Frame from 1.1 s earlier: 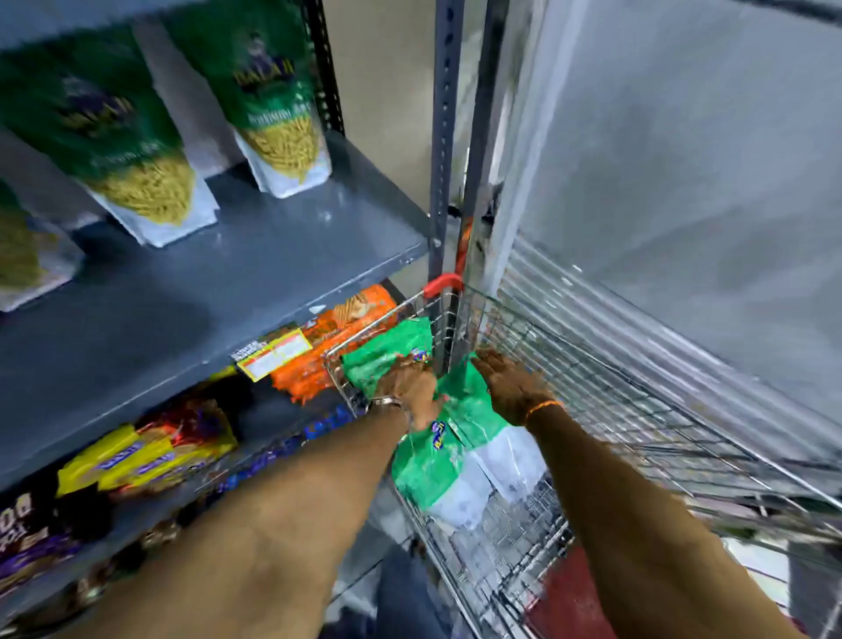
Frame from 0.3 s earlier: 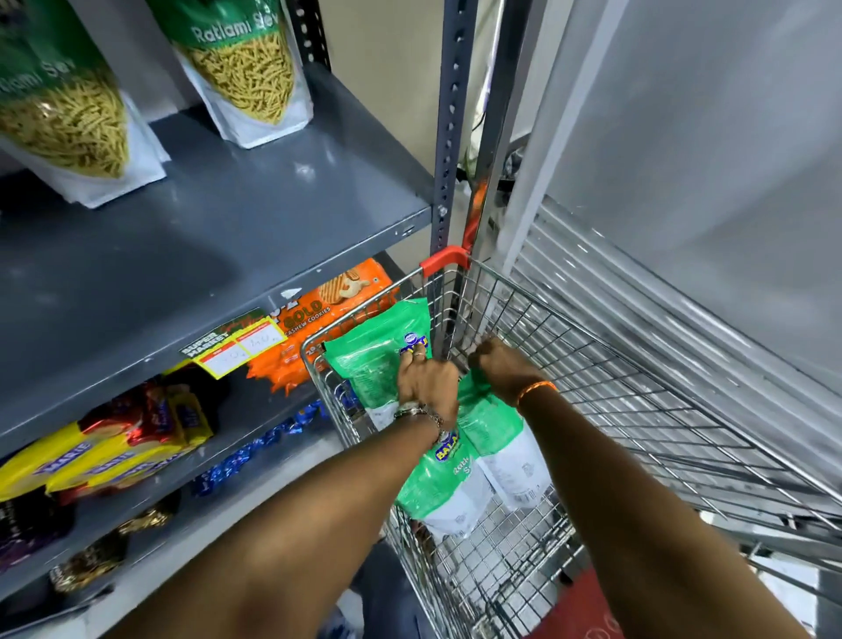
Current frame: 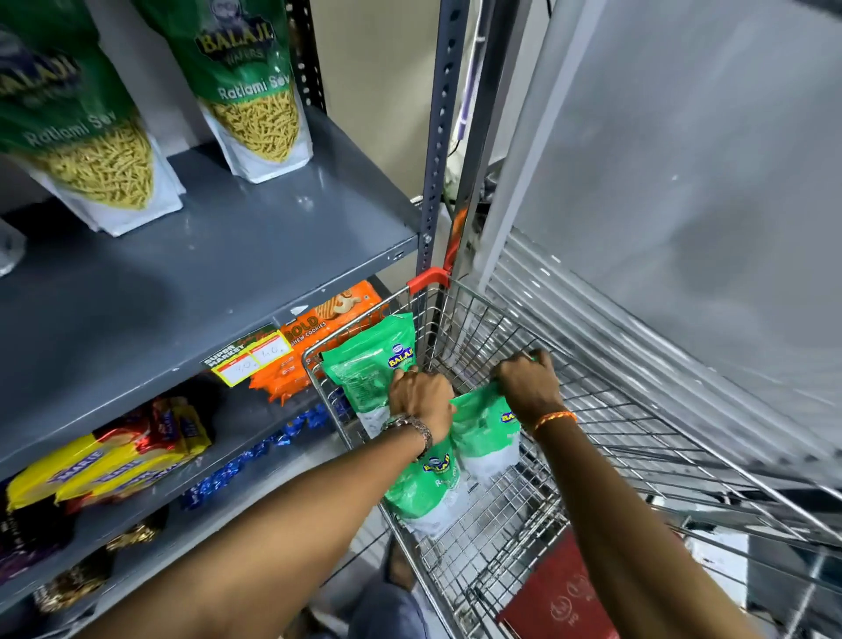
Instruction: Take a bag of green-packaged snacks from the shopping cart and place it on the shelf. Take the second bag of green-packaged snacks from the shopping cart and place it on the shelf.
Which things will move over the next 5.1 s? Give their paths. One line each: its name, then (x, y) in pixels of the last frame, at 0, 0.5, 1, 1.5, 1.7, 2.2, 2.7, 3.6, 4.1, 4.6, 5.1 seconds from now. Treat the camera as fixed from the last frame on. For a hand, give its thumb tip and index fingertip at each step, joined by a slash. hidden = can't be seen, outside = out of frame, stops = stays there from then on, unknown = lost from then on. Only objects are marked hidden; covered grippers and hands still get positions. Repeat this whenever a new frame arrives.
green Balaji Ratlami Sev bag: (484, 431) (384, 261) (227, 116) (265, 142) (274, 142) (288, 140) (294, 144) stops
green Balaji Ratlami Sev bag: (428, 487) (428, 487) hidden hidden hidden hidden (427, 472) (337, 354) outside (51, 255) (58, 243)
left hand: (449, 398)/(441, 394) (310, 174)/(306, 169) (158, 51)/(129, 23) (232, 170)/(195, 148) (245, 189)/(247, 200) (210, 146)/(259, 142) (430, 468)/(396, 441) (251, 331)/(252, 343) outside outside/(59, 317) outside/(55, 222)
right hand: (507, 380)/(504, 380) (431, 173)/(429, 157) (281, 18)/(277, 14) (337, 187)/(333, 139) (344, 206)/(327, 163) (332, 278)/(317, 214) (483, 475)/(451, 418) (397, 270)/(395, 257) (38, 157)/(68, 171) (148, 304)/(116, 244) (138, 394)/(120, 313)

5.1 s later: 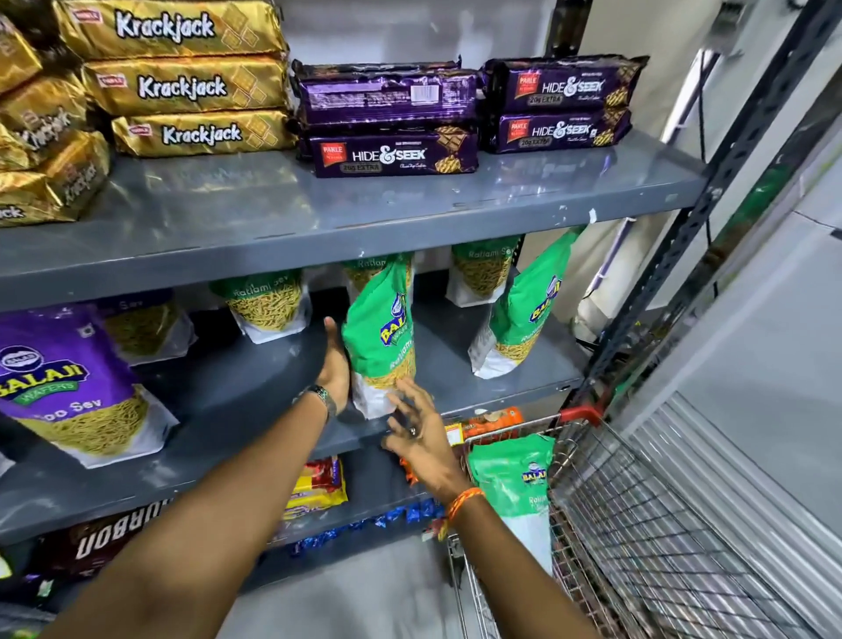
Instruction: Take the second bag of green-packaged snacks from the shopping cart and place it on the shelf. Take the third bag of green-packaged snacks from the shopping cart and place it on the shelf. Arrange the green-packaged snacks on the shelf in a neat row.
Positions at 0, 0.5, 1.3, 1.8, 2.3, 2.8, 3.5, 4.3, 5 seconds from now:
green Balaji Ratlami Sev bag: (380, 337) (388, 326) (388, 326) (388, 326) (388, 326) (388, 326) (388, 326) (400, 326) (394, 333)
green Balaji Ratlami Sev bag: (516, 494) (516, 494) (536, 501) (606, 485) (276, 452) (206, 384) (259, 370) (240, 365) (236, 370)
left hand: (330, 320)/(378, 324) (338, 385)/(360, 378) (496, 470)/(494, 474) (542, 470)/(553, 474) (209, 403)/(220, 420) (185, 384)/(173, 369) (295, 412)/(245, 400) (277, 415)/(218, 391) (399, 425)/(342, 389)
right hand: (394, 447)/(397, 389) (487, 474)/(491, 431) (557, 473)/(551, 474) (652, 470)/(640, 461) (369, 364)/(370, 378) (254, 349)/(266, 334) (355, 400)/(397, 359) (356, 380)/(434, 353) (501, 373)/(563, 325)

